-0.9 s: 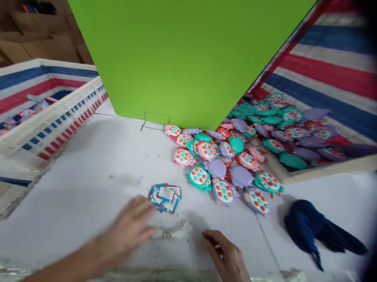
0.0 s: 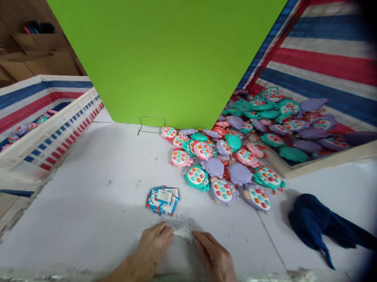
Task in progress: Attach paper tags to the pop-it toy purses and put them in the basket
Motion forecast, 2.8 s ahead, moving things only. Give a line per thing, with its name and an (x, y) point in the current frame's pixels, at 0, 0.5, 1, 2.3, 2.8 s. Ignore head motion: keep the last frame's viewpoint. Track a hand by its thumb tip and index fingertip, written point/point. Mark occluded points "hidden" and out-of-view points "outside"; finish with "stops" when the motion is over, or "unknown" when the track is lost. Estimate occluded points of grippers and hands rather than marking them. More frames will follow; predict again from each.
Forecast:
bundle of clear plastic tag fasteners: (182, 233) (176, 236) (166, 241) (170, 237) (170, 237)
left hand: (169, 234)/(174, 242) (170, 241)/(175, 245) (190, 233)/(193, 248) (164, 202)/(167, 197) (159, 193)/(156, 199)
right hand: (198, 240)/(190, 236) (234, 228)/(235, 230) (200, 231)/(192, 230) (187, 215)/(191, 230) (177, 213)/(181, 231)

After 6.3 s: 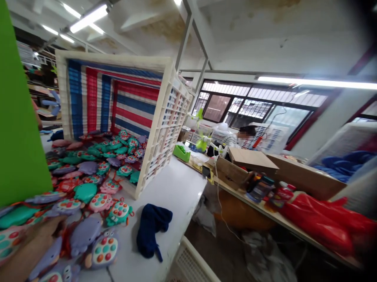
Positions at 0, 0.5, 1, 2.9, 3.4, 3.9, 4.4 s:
purple pop-it turtle purse: hidden hidden (74, 281) outside hidden hidden hidden

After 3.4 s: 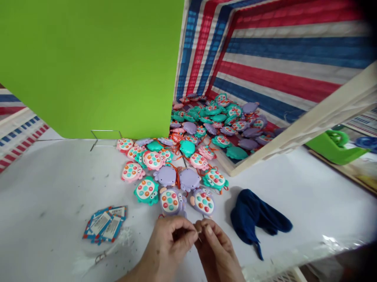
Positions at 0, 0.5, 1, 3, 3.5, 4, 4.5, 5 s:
bundle of clear plastic tag fasteners: (111, 252) (111, 252) (111, 252) hidden hidden (107, 262) outside outside
right hand: (206, 228)/(203, 233) (200, 235)/(199, 232) (199, 238)/(198, 237) unknown

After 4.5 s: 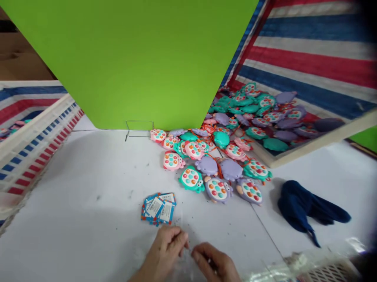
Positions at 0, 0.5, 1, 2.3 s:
blue and white paper tag: (154, 207) (154, 207) (156, 208) (161, 216)
left hand: (188, 233)/(192, 252) (179, 240)/(181, 245) (151, 217)/(157, 201) (161, 221)/(160, 230)
right hand: (189, 251)/(191, 260) (194, 223)/(191, 232) unknown

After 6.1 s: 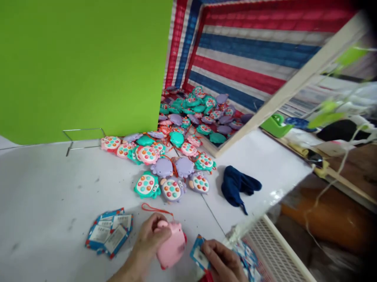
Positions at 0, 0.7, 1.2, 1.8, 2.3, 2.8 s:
pink pop-it turtle purse: (171, 244) (170, 259) (166, 270) (158, 271) (161, 264) (157, 260)
blue and white paper tag: (200, 252) (189, 249) (174, 247) (164, 249) (162, 238) (153, 236)
left hand: (172, 230)/(168, 229) (170, 231)/(171, 241) (167, 237)/(171, 244) (161, 229)/(161, 234) (156, 225)/(155, 234) (151, 224)/(150, 236)
right hand: (203, 244)/(201, 256) (187, 246)/(188, 258) (172, 235)/(170, 248) (159, 239)/(159, 249) (174, 248)/(169, 243) (186, 247)/(183, 250)

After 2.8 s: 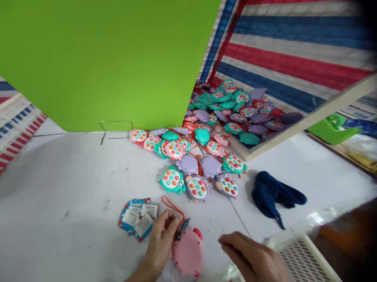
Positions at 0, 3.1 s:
right hand: (221, 248)/(217, 249) (180, 266)/(177, 265)

